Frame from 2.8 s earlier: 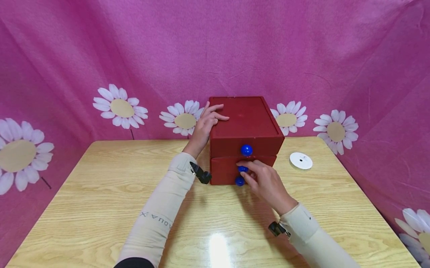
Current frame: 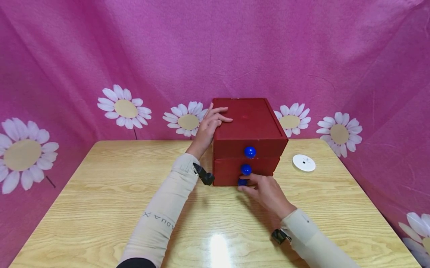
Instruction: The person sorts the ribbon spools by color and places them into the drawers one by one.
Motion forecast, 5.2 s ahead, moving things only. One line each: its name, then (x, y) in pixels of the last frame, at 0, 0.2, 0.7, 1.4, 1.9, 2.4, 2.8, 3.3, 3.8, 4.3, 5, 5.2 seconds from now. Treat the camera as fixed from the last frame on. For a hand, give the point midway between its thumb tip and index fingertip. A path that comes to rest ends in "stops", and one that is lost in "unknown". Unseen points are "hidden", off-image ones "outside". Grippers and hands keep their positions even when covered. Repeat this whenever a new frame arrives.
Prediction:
red plastic drawer with blue knob: (240, 180) (240, 180) (240, 180) (240, 181) (241, 182) (241, 183) (242, 184) (243, 187) (244, 188) (244, 190) stops
right hand: (242, 182) (241, 183) (241, 182) (242, 184) (242, 186) (242, 189) (243, 192) (243, 196) (244, 200) (244, 203) (244, 207) (244, 208)

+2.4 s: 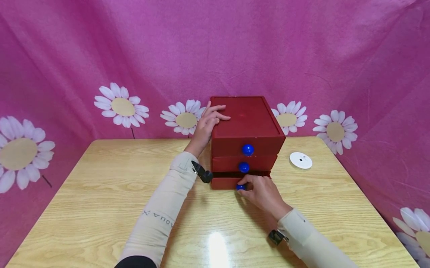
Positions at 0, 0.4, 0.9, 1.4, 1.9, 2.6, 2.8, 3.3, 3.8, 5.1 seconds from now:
red plastic drawer with blue knob: (239, 181) (240, 182) (241, 184) (242, 186) (242, 187) (242, 189) (242, 190) (243, 191) (244, 194) (245, 198)
right hand: (240, 187) (240, 190) (241, 194) (242, 197) (242, 200) (242, 204) (242, 206) (242, 209) (244, 213) (248, 221)

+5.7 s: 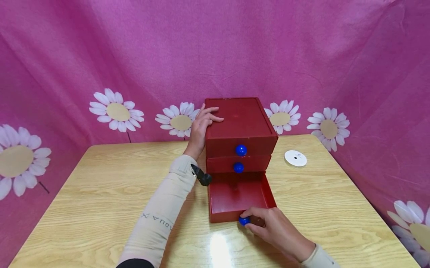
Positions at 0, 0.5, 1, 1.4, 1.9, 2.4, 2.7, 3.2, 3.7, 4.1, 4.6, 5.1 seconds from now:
right hand: (244, 220) (261, 212) (281, 176) (287, 161) (293, 156) (292, 157) (292, 158) (291, 160) (292, 160) stops

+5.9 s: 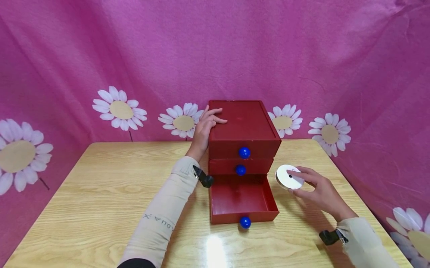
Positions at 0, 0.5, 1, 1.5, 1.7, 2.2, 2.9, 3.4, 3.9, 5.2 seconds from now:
white ribbon spool: (290, 177) (283, 183) (269, 190) (255, 191) (251, 192) (247, 192) (243, 192) (240, 193) stops
right hand: (289, 178) (283, 185) (270, 192) (257, 193) (253, 194) (248, 193) (244, 194) (242, 195) (239, 195) (248, 193)

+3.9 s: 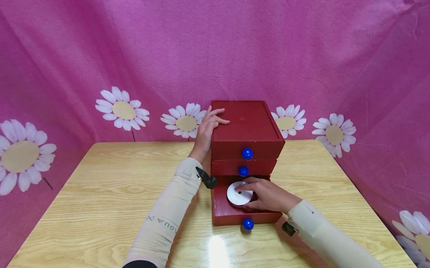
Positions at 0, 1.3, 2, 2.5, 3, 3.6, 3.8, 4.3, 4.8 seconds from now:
right hand: (242, 196) (250, 195) (258, 206) (257, 222) (250, 229) (248, 229) (247, 228) (247, 225) (247, 223)

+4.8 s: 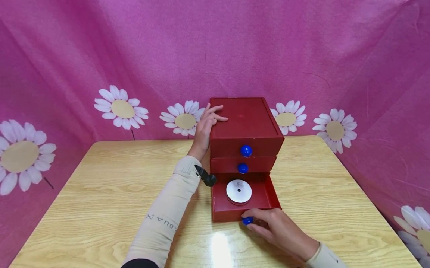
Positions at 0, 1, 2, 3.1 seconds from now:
red plastic drawer with blue knob: (244, 198) (241, 189) (239, 181) (238, 179)
right hand: (246, 220) (242, 201) (240, 186) (239, 182)

